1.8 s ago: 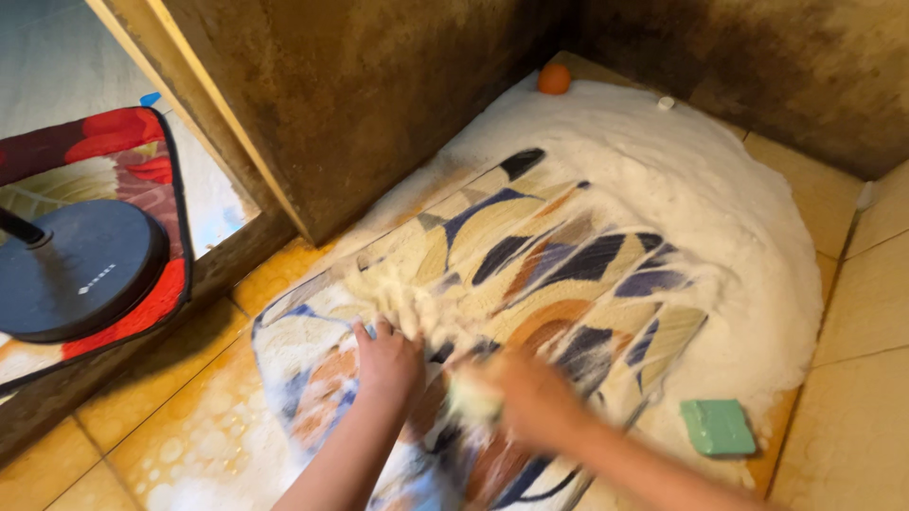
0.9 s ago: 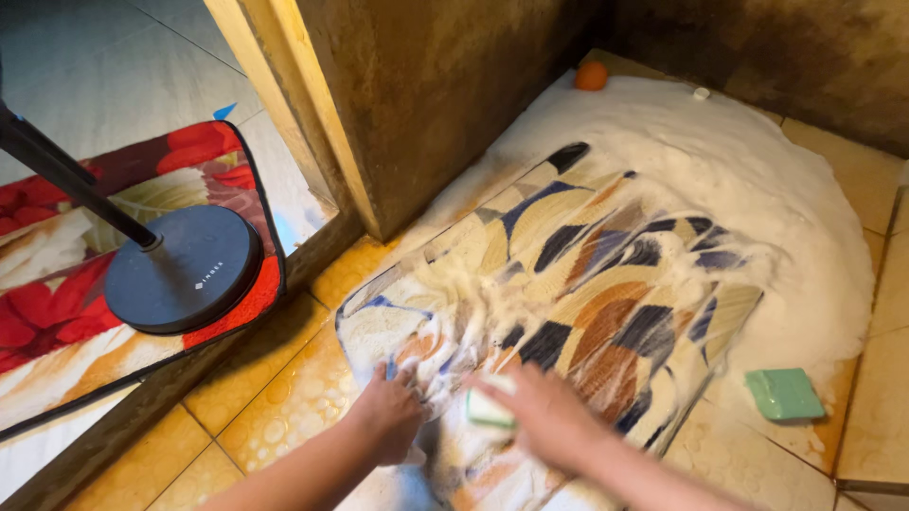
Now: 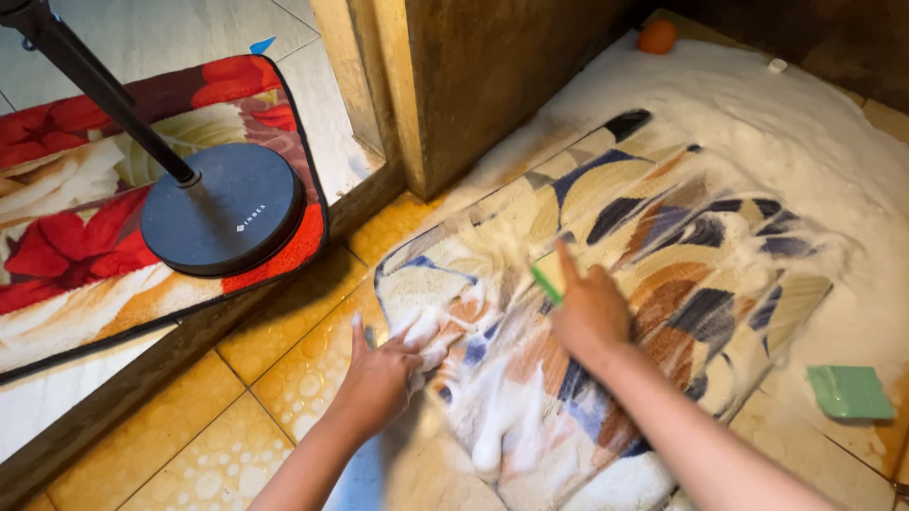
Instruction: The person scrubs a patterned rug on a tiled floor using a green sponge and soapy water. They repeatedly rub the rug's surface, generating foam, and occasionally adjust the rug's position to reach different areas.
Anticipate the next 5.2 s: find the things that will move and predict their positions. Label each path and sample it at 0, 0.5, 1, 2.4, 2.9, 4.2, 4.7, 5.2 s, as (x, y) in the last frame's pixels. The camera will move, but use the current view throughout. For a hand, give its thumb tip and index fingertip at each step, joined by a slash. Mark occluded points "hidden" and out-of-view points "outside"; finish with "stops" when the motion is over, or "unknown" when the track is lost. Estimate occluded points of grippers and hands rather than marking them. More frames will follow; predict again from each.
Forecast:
green and white scrubbing sponge: (554, 274) (572, 259) (492, 313) (424, 398) (439, 344) (371, 347) (476, 272) (558, 242)
left hand: (411, 374)/(440, 356) (416, 367)/(438, 350) (405, 342)/(422, 317) (387, 352)/(403, 345) (386, 350)/(384, 323) (368, 356)/(352, 311) (400, 347)/(403, 308) (413, 362)/(440, 313)
right hand: (559, 308)/(553, 240) (572, 290)/(570, 229) (504, 327)/(489, 299) (448, 389)/(425, 370) (467, 360)/(441, 315) (398, 362)/(362, 309) (495, 287)/(477, 239) (563, 274)/(568, 205)

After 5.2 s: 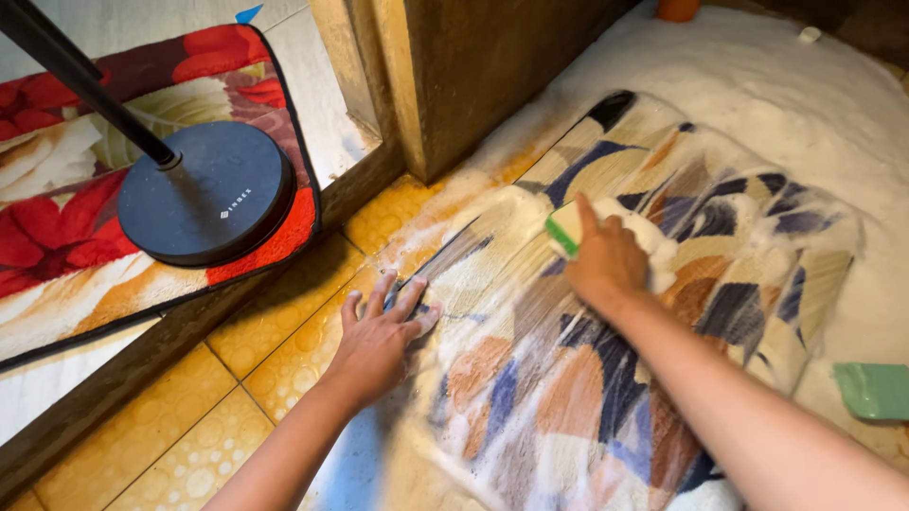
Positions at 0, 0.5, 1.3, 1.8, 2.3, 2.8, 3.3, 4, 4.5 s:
patterned rug: (625, 305) (620, 311) (607, 310) (601, 302) (601, 302) (608, 278) (613, 274) (625, 270) (620, 256)
green and white scrubbing sponge: (568, 230) (547, 335) (697, 250) (667, 219) (509, 320) (547, 205) (608, 139) (517, 187) (656, 97)
left hand: (410, 358)/(439, 305) (437, 353)/(439, 307) (503, 356)/(529, 309) (490, 339)/(516, 310) (457, 321)/(477, 272) (455, 293)/(473, 264) (428, 279)/(458, 247) (429, 272)/(429, 213) (452, 274)/(494, 230)
right hand: (573, 265)/(580, 189) (580, 357)/(562, 350) (696, 289)/(710, 211) (683, 251)/(674, 187) (541, 333)/(492, 294) (574, 231)/(556, 183) (609, 171)/(615, 105) (547, 210)/(523, 155) (660, 132)/(663, 66)

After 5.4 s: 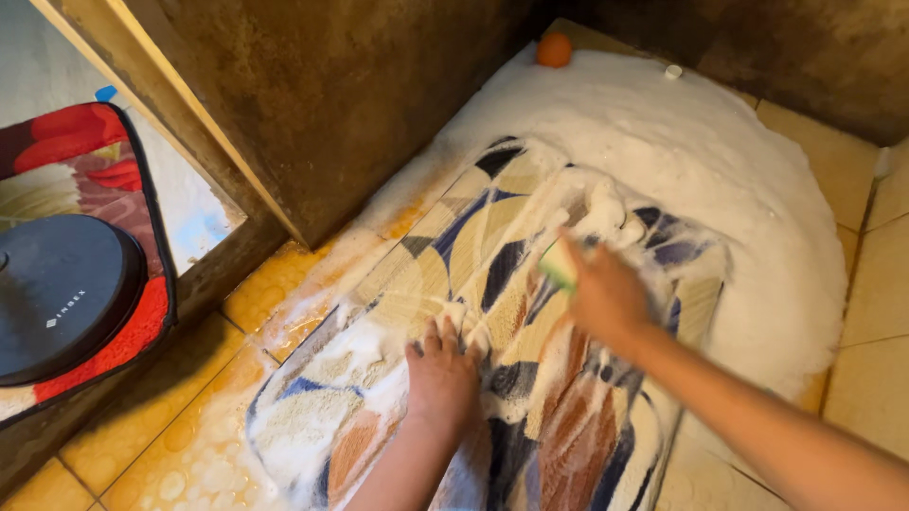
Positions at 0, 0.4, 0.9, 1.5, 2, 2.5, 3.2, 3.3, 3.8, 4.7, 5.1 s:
patterned rug: (497, 341) (500, 344) (495, 348) (499, 353) (492, 344) (505, 329) (501, 328) (502, 327) (514, 324) (510, 318) (509, 313)
green and white scrubbing sponge: (562, 264) (641, 279) (590, 455) (601, 493) (576, 344) (713, 221) (697, 229) (599, 246) (707, 207) (509, 207) (554, 165)
left hand: (469, 396)/(473, 342) (481, 400)/(468, 357) (470, 390)/(467, 367) (506, 403)/(473, 361) (488, 363)/(478, 323) (472, 328)/(497, 289) (474, 323)/(492, 284) (469, 336)/(483, 286) (422, 319)/(437, 277) (429, 329)/(403, 272) (427, 314)/(399, 253)
right hand: (582, 298)/(563, 238) (662, 309)/(637, 244) (600, 490)/(560, 426) (621, 496)/(579, 433) (597, 388)/(594, 342) (704, 252)/(738, 183) (681, 260)/(721, 196) (602, 280)/(615, 226) (678, 229)/(708, 169) (522, 235)/(520, 194) (563, 196)/(559, 130)

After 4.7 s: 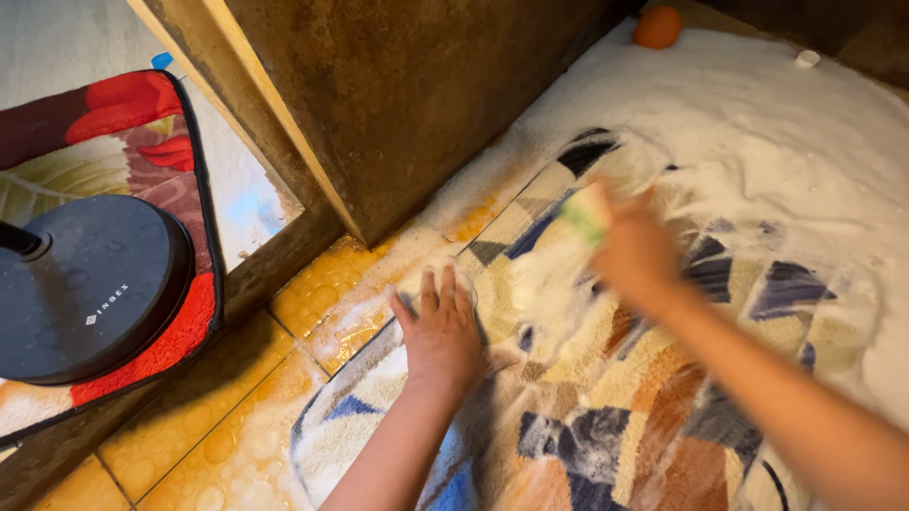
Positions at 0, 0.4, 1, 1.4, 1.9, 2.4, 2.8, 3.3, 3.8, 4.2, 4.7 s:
patterned rug: (582, 348) (582, 341) (572, 340) (575, 345) (564, 377) (545, 378) (554, 387) (549, 392) (519, 397) (514, 374) (507, 363)
green and white scrubbing sponge: (588, 213) (647, 166) (536, 155) (586, 219) (803, 257) (784, 318) (854, 305) (874, 265) (726, 196) (617, 339) (542, 386)
left hand: (485, 350)/(458, 281) (482, 332)/(457, 260) (499, 351)/(451, 281) (461, 320)/(453, 291) (561, 434)/(539, 389) outside/(679, 457) outside/(743, 446) outside/(716, 476) (494, 406)/(495, 391) (473, 412)/(479, 404) (486, 397)/(479, 384)
right hand: (602, 248)/(604, 199) (655, 204)/(659, 123) (547, 185)/(546, 131) (601, 258)/(596, 183) (787, 296)/(818, 214) (785, 369)/(812, 282) (832, 311)/(809, 300) (853, 230)/(826, 228) (695, 204)/(693, 178) (606, 379)/(619, 348) (588, 423)/(551, 352)

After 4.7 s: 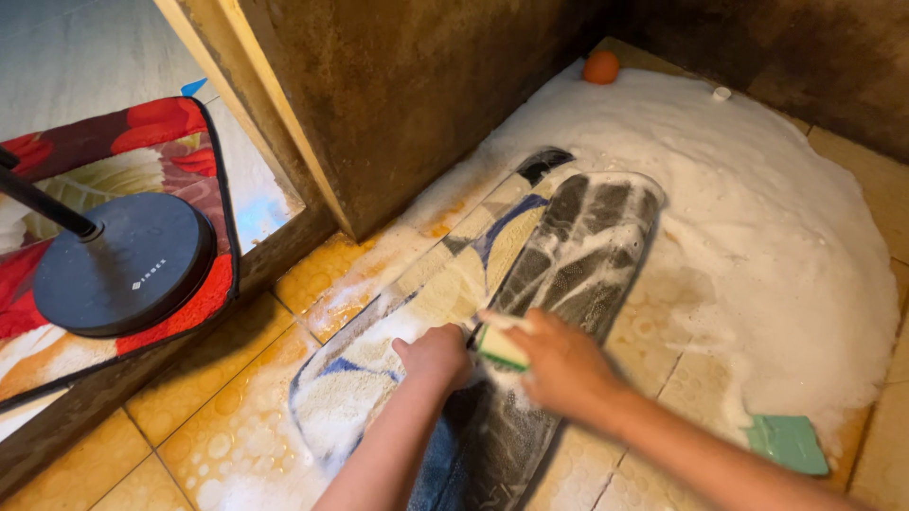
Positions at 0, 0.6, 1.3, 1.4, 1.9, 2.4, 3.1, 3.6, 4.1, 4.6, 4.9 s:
patterned rug: (480, 334) (482, 316) (483, 318) (485, 317) (490, 308) (495, 308) (491, 322) (488, 315) (485, 318) (491, 324) (506, 323)
green and white scrubbing sponge: (504, 343) (528, 271) (521, 276) (555, 220) (519, 229) (544, 248) (531, 319) (571, 239) (546, 238) (518, 277) (412, 387)
left hand: (462, 360)/(457, 352) (471, 342)/(491, 293) (468, 333)/(483, 315) (461, 335)/(480, 313) (465, 335)/(476, 310) (484, 355)/(482, 342) (490, 351)/(476, 335) (438, 244)/(437, 242) (398, 335)/(359, 332) (361, 374)/(339, 368) (350, 385)/(341, 377)
right hand: (540, 371)/(511, 317) (552, 302)/(531, 252) (544, 304)/(528, 266) (556, 248)/(569, 230) (543, 252)/(522, 205) (570, 264)/(558, 230) (555, 342)/(535, 289) (588, 279)/(587, 211) (549, 278)/(565, 230) (529, 315)/(522, 253) (429, 427)/(431, 378)

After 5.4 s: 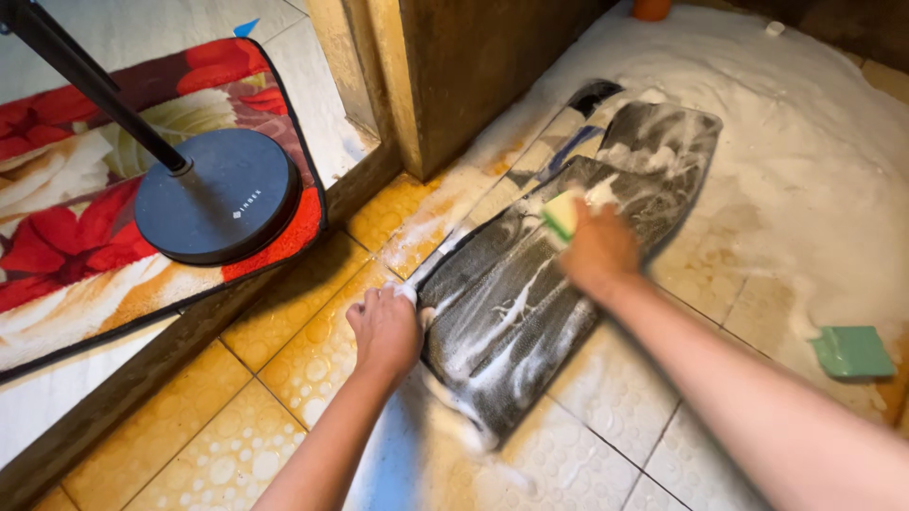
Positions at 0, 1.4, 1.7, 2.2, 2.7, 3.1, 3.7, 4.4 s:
green and white scrubbing sponge: (564, 216) (521, 250) (455, 314) (425, 334) (406, 328) (448, 248) (539, 222) (702, 142)
left hand: (426, 313)/(406, 307) (411, 317)/(404, 318) (407, 319)/(405, 319) (408, 323)/(406, 319) (414, 347)/(402, 312) (411, 343)/(401, 309) (424, 326)/(402, 314) (549, 301)/(537, 295)
right hand: (558, 245)/(577, 197) (516, 277)/(533, 234) (475, 339)/(450, 315) (446, 357)/(416, 314) (445, 349)/(397, 302) (470, 280)/(450, 236) (555, 253)/(550, 202) (690, 177)/(723, 133)

